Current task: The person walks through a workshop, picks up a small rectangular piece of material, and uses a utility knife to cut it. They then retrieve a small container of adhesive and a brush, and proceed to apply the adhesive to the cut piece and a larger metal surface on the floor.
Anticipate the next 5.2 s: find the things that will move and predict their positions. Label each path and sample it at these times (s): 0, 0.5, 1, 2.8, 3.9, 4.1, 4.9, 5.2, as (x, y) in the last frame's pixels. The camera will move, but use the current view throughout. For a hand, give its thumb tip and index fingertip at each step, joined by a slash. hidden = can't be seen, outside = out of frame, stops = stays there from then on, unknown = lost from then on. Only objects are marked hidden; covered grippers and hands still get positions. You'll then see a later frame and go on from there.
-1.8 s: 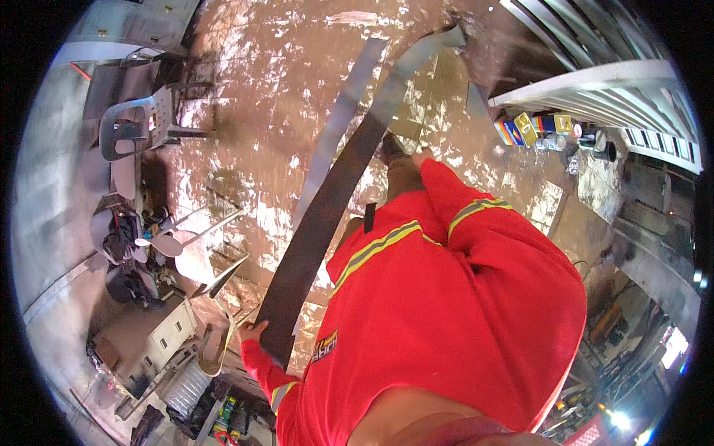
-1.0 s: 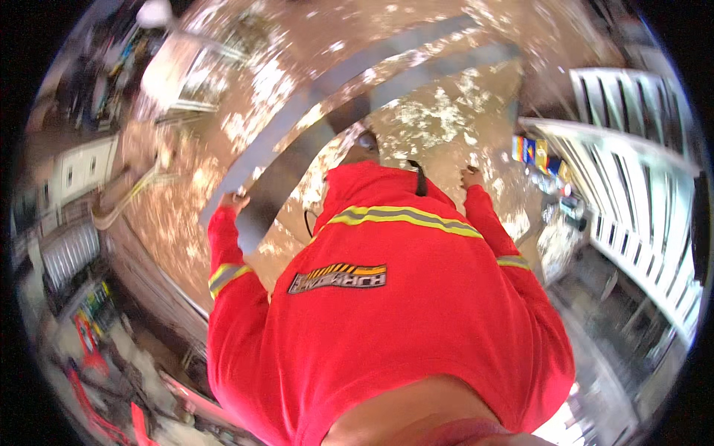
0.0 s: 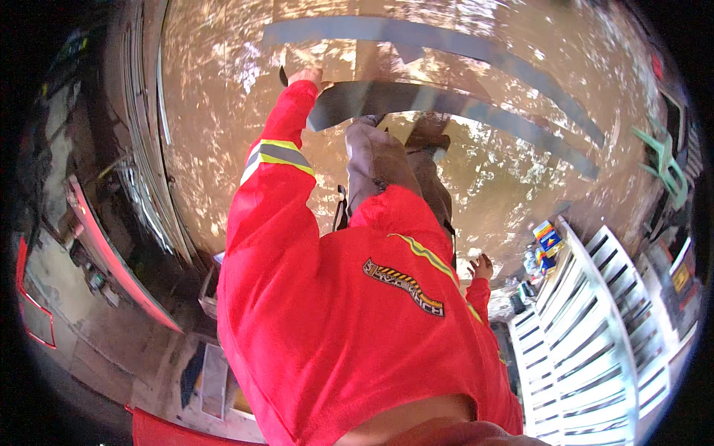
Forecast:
long gray metal strip: (422, 98) (430, 100) (404, 96) stops
left hand: (332, 85)/(317, 79) (290, 115)/(289, 109) (306, 122)/(302, 116) (225, 207)/(226, 205) (242, 160)/(243, 157) (278, 120)/(275, 109) (624, 403)/(624, 413) (608, 409)/(605, 419)
right hand: (480, 255)/(483, 253) (466, 250)/(469, 246) (453, 245)/(456, 241) (387, 197)/(392, 197) (395, 230)/(399, 228) (409, 233)/(410, 230) (507, 326)/(512, 326) outside

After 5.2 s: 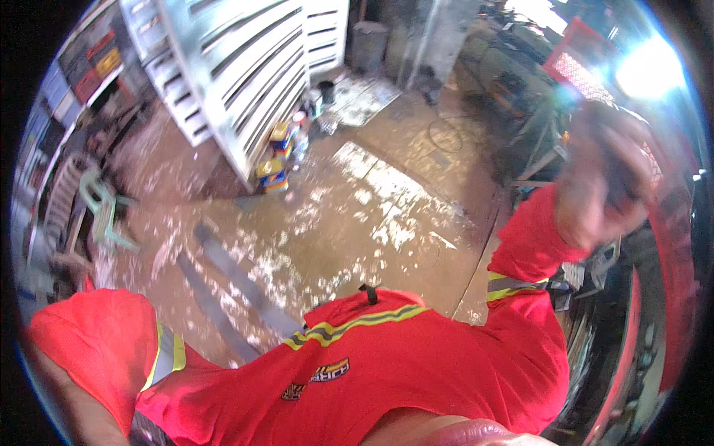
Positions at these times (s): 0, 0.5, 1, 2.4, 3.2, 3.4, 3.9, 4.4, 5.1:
left hand: (264, 382)/(261, 372) (346, 18)/outside outside (368, 83)/(368, 81) (435, 81)/(437, 84) (448, 79)/(450, 82) (465, 71)/(466, 73) (492, 76)/(492, 76) (534, 106)/(534, 106)
right hand: (595, 150)/(610, 131) (645, 181)/(656, 161) (641, 147)/(648, 126) (449, 117)/(445, 103) (442, 81)/(444, 75) (454, 78)/(457, 73) (468, 70)/(470, 71) (494, 75)/(494, 78) (537, 110)/(537, 110)

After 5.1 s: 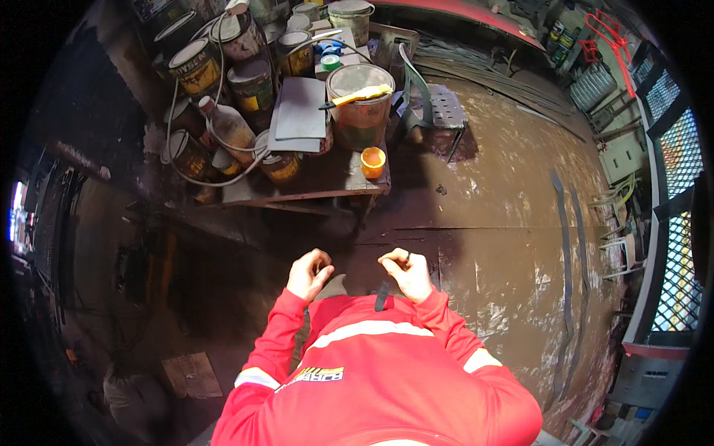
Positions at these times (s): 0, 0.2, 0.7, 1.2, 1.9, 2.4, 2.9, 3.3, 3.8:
gray rectangular sandpaper sheet: (301, 109) (301, 109) (300, 96) (255, 88) (175, 328) (133, 356) (139, 391) (125, 385) (103, 358)
left hand: (332, 266)/(326, 265) (313, 201)/(310, 192) (323, 121)/(313, 116) (217, 111)/(216, 110) (177, 369)/(178, 364) (146, 390)/(147, 387) (155, 414)/(157, 413) (135, 402)/(136, 400) (109, 376)/(110, 374)
right hand: (384, 263)/(380, 262) (370, 269)/(370, 267) (379, 278)/(382, 281) (376, 269)/(375, 267) (232, 415)/(226, 413) (138, 388)/(138, 388) (135, 411)/(136, 413) (126, 425)/(126, 427) (105, 344)/(105, 336)

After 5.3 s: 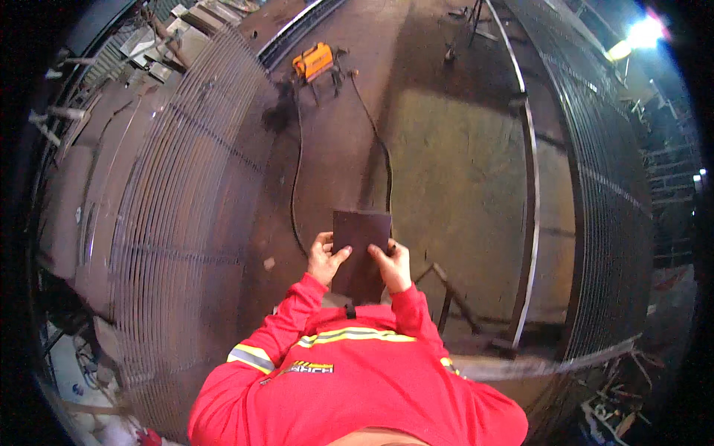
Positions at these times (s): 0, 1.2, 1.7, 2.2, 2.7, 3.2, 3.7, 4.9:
gray rectangular sandpaper sheet: (361, 252) (396, 4) (417, 8) (433, 17) outside outside outside outside
left hand: (349, 247)/(342, 239) outside outside outside outside outside outside outside
right hand: (371, 248)/(371, 243) outside/(398, 0) (423, 3)/(424, 7) (432, 16)/(437, 18) outside outside outside outside

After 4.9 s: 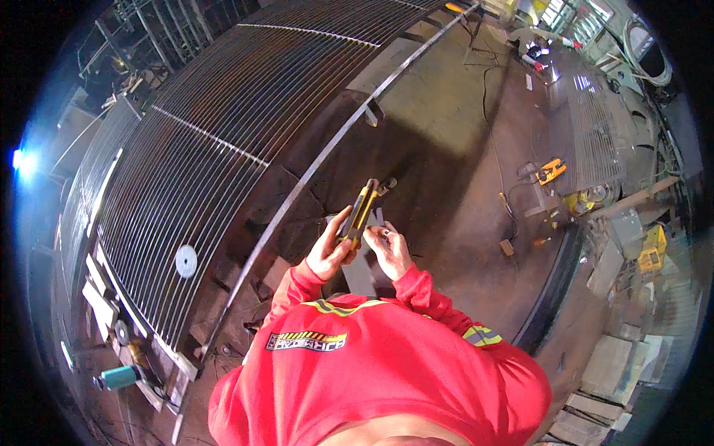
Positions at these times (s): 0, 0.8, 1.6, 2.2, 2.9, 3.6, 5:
gray rectangular sandpaper sheet: (361, 262) (366, 103) (330, 81) (330, 99) (328, 101) (331, 113) (327, 115)
yellow and black utility knife: (359, 214) (377, 81) (281, 97) (308, 92) (321, 77) (328, 74) (330, 72)
left hand: (349, 243)/(348, 209) (362, 108)/(359, 106) (279, 112)/(278, 103) (311, 111)/(309, 100) (318, 96)/(322, 83) (325, 94)/(331, 84) (326, 90)/(332, 84)
right hand: (366, 235)/(366, 237) (370, 110)/(376, 113) (341, 96)/(335, 92) (332, 126)/(322, 117) (346, 97)/(340, 85) (344, 100)/(323, 88) (343, 101)/(325, 88)

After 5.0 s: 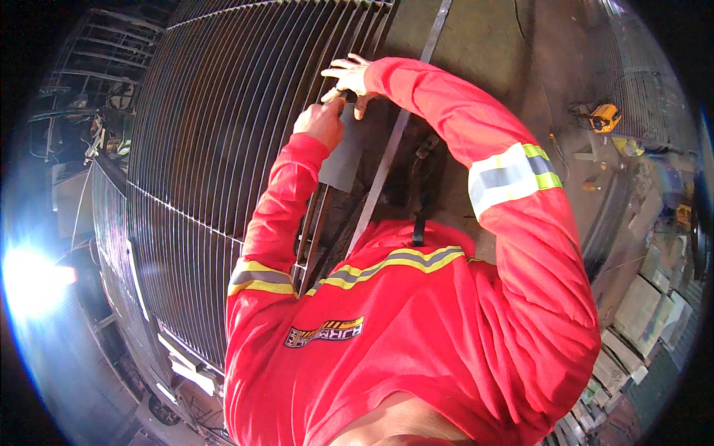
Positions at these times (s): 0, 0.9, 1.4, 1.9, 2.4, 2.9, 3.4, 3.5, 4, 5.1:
gray rectangular sandpaper sheet: (347, 146) (337, 143) (336, 142) (336, 141) (336, 141) (336, 140) (341, 145) (340, 143) (336, 144) (332, 145)
yellow and black utility knife: (332, 103) (332, 103) (324, 120) (326, 131) (312, 155) (315, 154) (317, 161) (320, 161) (313, 185) (304, 214)
left hand: (333, 119)/(339, 103) (326, 118)/(331, 104) (320, 131)/(327, 115) (322, 138)/(327, 121) (309, 164)/(315, 150) (312, 162)/(317, 144) (315, 171)/(318, 153) (318, 171)/(321, 153) (309, 195)/(312, 177) (303, 221)/(305, 202)

